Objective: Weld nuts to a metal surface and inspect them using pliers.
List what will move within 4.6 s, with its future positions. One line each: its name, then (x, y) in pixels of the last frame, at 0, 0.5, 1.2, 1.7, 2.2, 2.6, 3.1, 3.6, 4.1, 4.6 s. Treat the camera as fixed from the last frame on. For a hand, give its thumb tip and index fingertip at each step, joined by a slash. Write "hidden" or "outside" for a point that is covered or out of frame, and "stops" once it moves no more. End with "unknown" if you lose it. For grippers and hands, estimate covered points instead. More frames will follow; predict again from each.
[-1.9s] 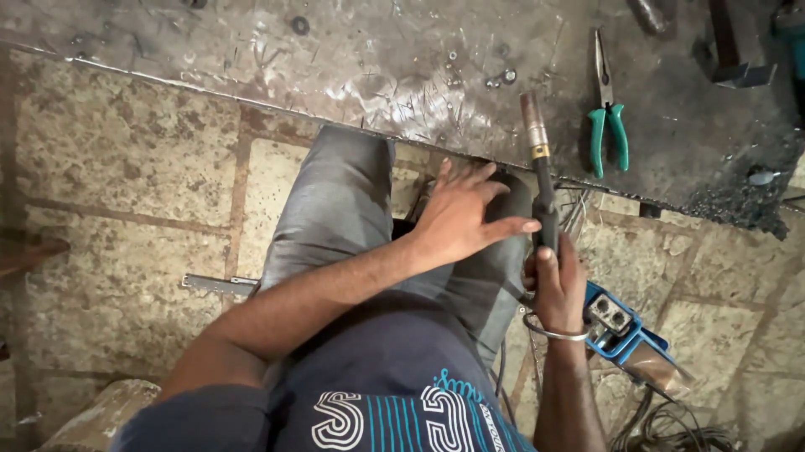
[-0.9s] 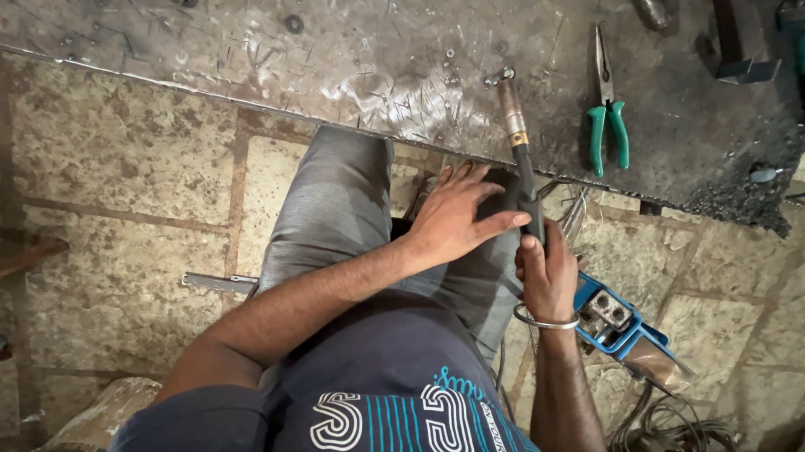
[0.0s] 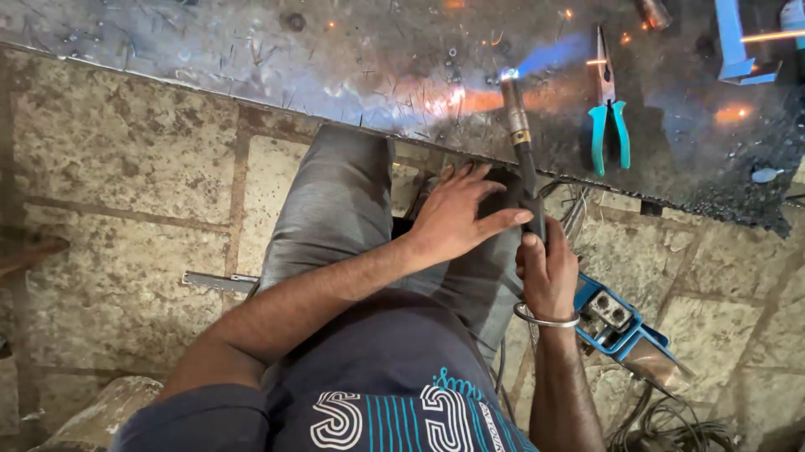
black welding torch with copper nozzle: (532, 200) (533, 201) (560, 202) (569, 233) (629, 290) (616, 271) (625, 244) (651, 255) stops
green-handled long-nose pliers: (608, 104) (608, 104) (608, 104) (608, 104) (608, 104) (608, 104) (608, 104) (607, 116) (485, 174) (500, 169)
left hand: (521, 225)/(499, 190) (522, 226)/(498, 187) (516, 224)/(492, 187) (501, 220)/(481, 193) (446, 181)/(439, 162) (352, 77)/(352, 69) (346, 49)/(322, 6) (347, 53)/(320, 14) stops
right hand: (529, 230)/(531, 218) (529, 230)/(530, 221) (552, 237)/(552, 218) (556, 259)/(547, 252) (598, 292)/(576, 289) (589, 278)/(566, 280) (629, 236)/(624, 236) (585, 142)/(604, 145) (469, 202)/(460, 188) (486, 190)/(477, 178)

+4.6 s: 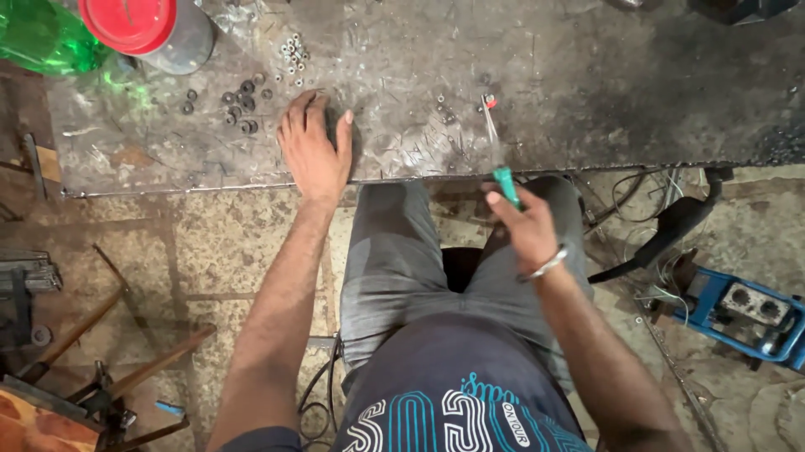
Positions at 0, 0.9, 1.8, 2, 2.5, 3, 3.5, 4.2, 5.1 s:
green-handled long-nose pliers: (502, 172) (510, 172) (518, 177) (507, 183) (499, 174) (552, 159) (523, 177) (537, 155) (543, 154)
right hand: (497, 194)/(491, 186) (502, 196)/(495, 187) (509, 200)/(506, 191) (503, 209)/(495, 197) (494, 197)/(487, 187) (560, 184)/(554, 185) (526, 203)/(517, 193) (534, 178)/(533, 182) (541, 179)/(546, 176)

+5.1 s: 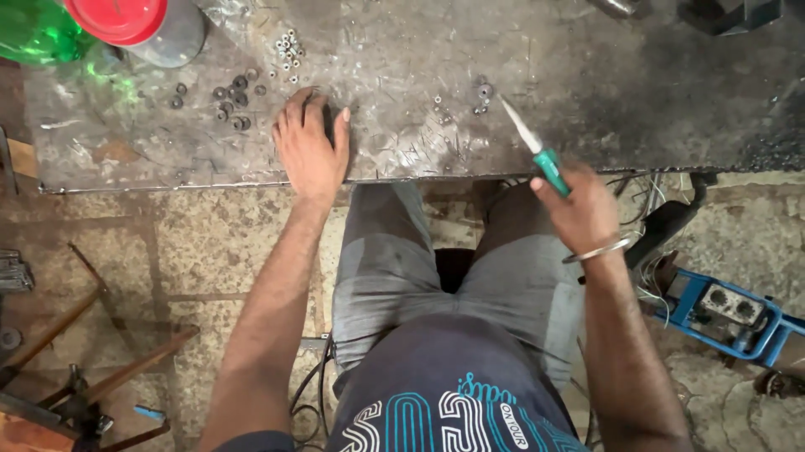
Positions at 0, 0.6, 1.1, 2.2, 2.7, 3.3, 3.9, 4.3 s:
green-handled long-nose pliers: (541, 154) (545, 140) (544, 96) (613, 89) (623, 89) stops
small steel nut on a washer: (485, 92) (484, 90) (492, 34) hidden hidden hidden hidden hidden
dark metal washer: hidden hidden hidden hidden hidden (237, 69) (484, 194) (435, 206)
left hand: (345, 114)/(322, 96) (344, 114)/(322, 94) (348, 112)/(323, 96) (307, 108)/(288, 92) (230, 61)/(209, 56) (264, 60)/(260, 58) (470, 199)/(473, 195) (424, 216)/(427, 199)
right hand: (536, 180)/(541, 177) (550, 158)/(549, 166) (544, 115)/(548, 132) (610, 120)/(633, 104) (564, 194)/(592, 178) (530, 195)/(549, 173) (497, 199)/(491, 186) (446, 204)/(444, 193)

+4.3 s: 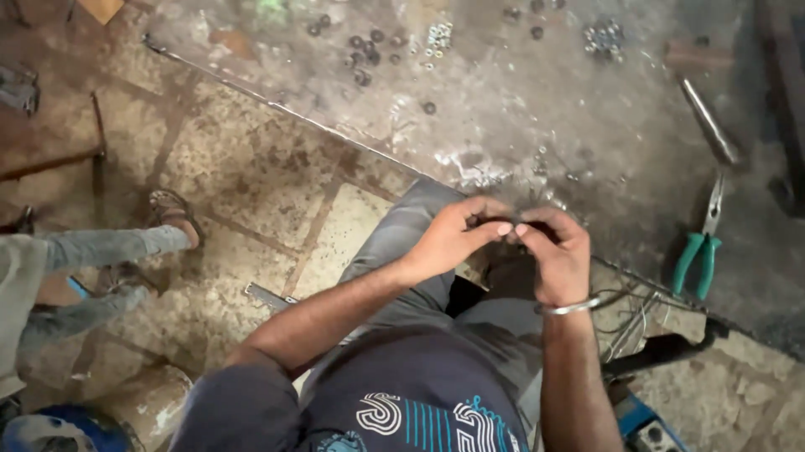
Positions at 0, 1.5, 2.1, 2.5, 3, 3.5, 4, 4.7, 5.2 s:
dark metal washer: (514, 223) (380, 58) (385, 61) (399, 61) (587, 139) stops
small silver nut: hidden hidden (434, 26) (485, 146) (546, 289) (541, 259) (540, 246) (544, 238) (598, 151)
left hand: (505, 227)/(511, 214) (390, 60)/(378, 44) (394, 63)/(383, 47) (412, 71)/(401, 56) (584, 151)/(586, 130) (582, 155)/(582, 136) (582, 159)/(582, 136) (580, 155)/(581, 136) (582, 155)/(587, 132)
right hand: (524, 226)/(526, 216) (448, 28)/(456, 22) (437, 31)/(438, 21) (477, 195)/(483, 182) (550, 292)/(552, 284) (543, 265)/(545, 256) (544, 251)/(545, 243) (549, 242)/(550, 233) (599, 156)/(609, 147)

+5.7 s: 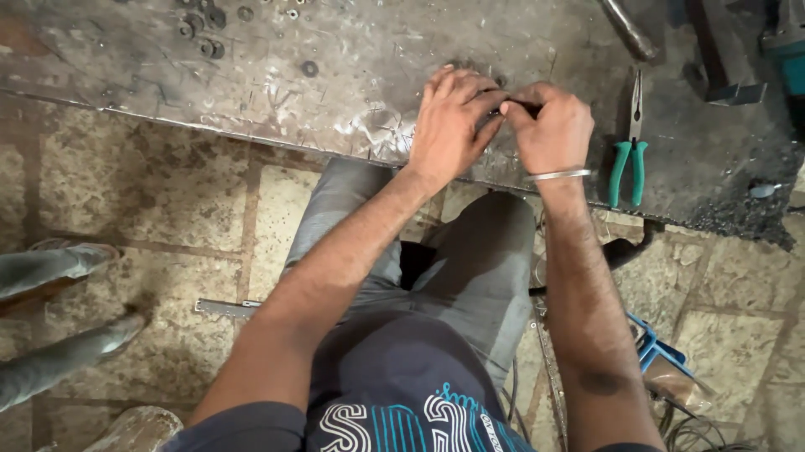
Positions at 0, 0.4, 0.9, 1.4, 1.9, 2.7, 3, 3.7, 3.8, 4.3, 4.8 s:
dark metal washer: (504, 109) (504, 109) (503, 110) hidden hidden hidden hidden hidden hidden (496, 93) (492, 95)
left hand: (500, 117)/(500, 93) (498, 119)/(500, 93) (499, 121)/(502, 94) (499, 121)/(502, 94) (498, 119)/(498, 92) (470, 61)/(473, 25) (472, 74)/(474, 43) (498, 125)/(505, 99) (496, 117)/(502, 89) (493, 105)/(496, 80) (492, 106)/(495, 79)
right hand: (505, 102)/(518, 96) (504, 104)/(517, 98) (511, 106)/(525, 98) (508, 109)/(514, 103) (506, 103)/(518, 99) (482, 40)/(500, 26) (481, 46)/(495, 35) (504, 109)/(522, 107) (505, 99)/(521, 96) (527, 104)/(519, 92) (521, 111)/(515, 104)

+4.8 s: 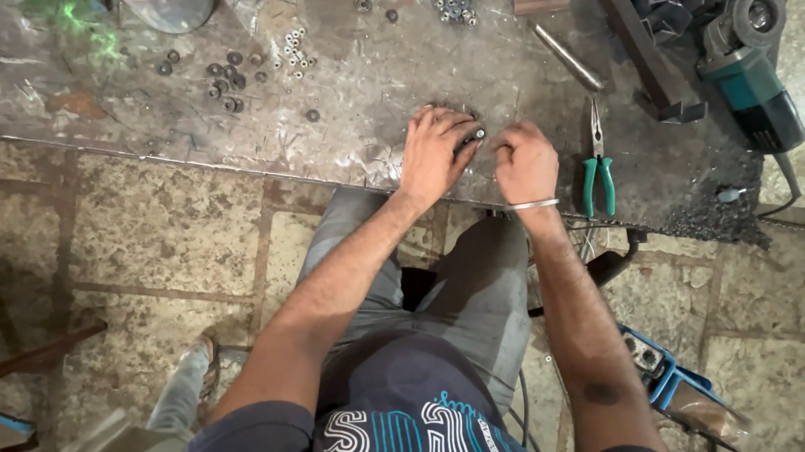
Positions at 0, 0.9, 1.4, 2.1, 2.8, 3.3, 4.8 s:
black welding torch with copper nozzle: (605, 266) (605, 266) (605, 266) (605, 266) (605, 266) (605, 266) (549, 265)
right hand: (504, 148)/(498, 142) (498, 184)/(500, 172) (492, 154)/(492, 134) (483, 134)/(498, 131) (479, 137)/(489, 131) (474, 146)/(481, 140) (499, 250)/(534, 256)

